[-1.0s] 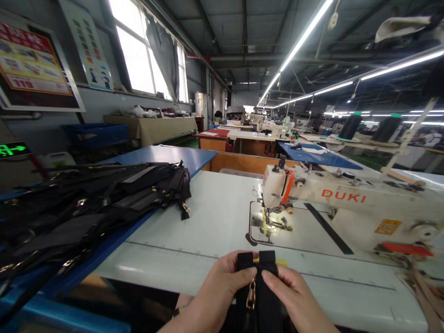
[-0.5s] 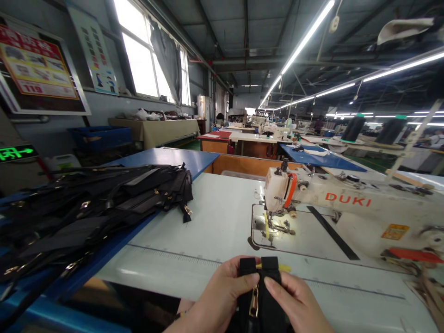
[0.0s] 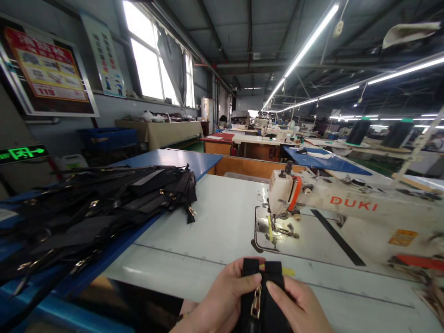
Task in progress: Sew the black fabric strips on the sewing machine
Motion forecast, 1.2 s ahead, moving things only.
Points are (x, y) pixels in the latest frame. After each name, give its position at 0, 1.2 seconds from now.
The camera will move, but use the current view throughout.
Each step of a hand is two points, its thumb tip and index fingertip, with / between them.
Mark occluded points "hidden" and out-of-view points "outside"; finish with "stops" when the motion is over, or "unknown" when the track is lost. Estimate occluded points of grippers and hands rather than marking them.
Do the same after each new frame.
right hand: (267, 282)/(258, 293) (275, 283)/(283, 294)

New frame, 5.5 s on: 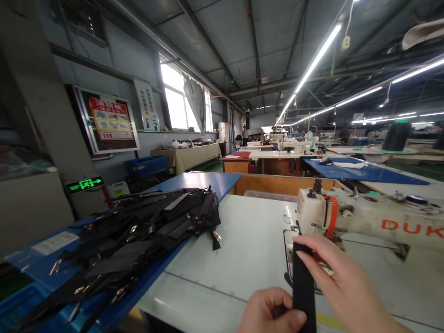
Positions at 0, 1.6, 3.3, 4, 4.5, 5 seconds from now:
black fabric zipper panel: hidden (230, 244) hidden hidden (288, 296) (284, 302)
narrow black fabric strip: (304, 289) (289, 280) (288, 276) (288, 276) (286, 266) (287, 274)
left hand: (307, 302)/(290, 311) (215, 247)/(217, 246) unknown
right hand: (304, 258)/(292, 244) (289, 286)/(283, 266) unknown

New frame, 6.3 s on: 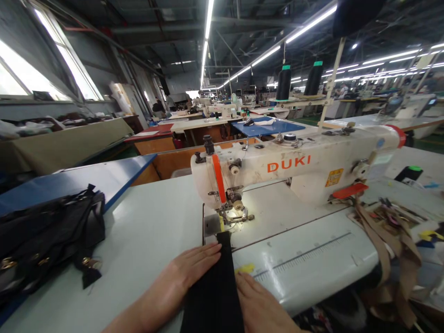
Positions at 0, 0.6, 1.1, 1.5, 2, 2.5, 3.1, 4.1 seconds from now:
black fabric zipper panel: (212, 294) (210, 281) (211, 281) (212, 284) (213, 297) (216, 297) (219, 273) (218, 271)
narrow black fabric strip: (230, 277) (226, 276) (226, 279) (228, 279) (234, 289) (233, 282) hidden outside
left hand: (206, 271)/(224, 257) (207, 263)/(227, 249) (210, 263)/(227, 249) (210, 265)/(228, 251) (209, 271)/(226, 252) (210, 277)/(229, 252) (213, 250)/(225, 231) (205, 288)/(230, 270)
right hand: (227, 309)/(204, 288) (230, 297)/(210, 284) (230, 301)/(208, 288) (233, 308)/(215, 295) (230, 273)/(225, 262) (229, 267)/(225, 262) (228, 242)/(224, 241) (229, 242)/(225, 240)

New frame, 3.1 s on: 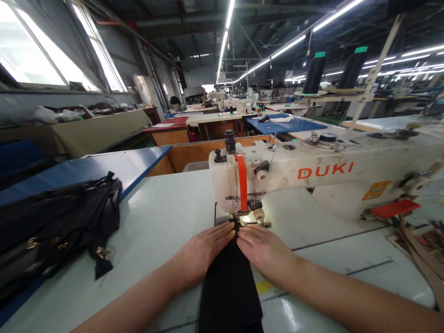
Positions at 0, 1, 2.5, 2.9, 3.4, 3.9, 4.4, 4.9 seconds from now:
black fabric zipper panel: (230, 282) (230, 282) (232, 286) (232, 284) (230, 266) (226, 236) (221, 219) (202, 243)
narrow black fabric strip: hidden outside outside hidden hidden hidden hidden (220, 291)
left hand: (225, 256)/(239, 236) (216, 300)/(244, 283) outside outside (225, 332)/(248, 311) (213, 272)/(241, 255) (216, 238)/(235, 225) (195, 301)/(224, 264)
right hand: (241, 249)/(237, 246) (242, 249)/(238, 245) outside outside (264, 319)/(261, 327) (248, 259)/(249, 263) (247, 239)/(247, 244) (252, 247)/(254, 258)

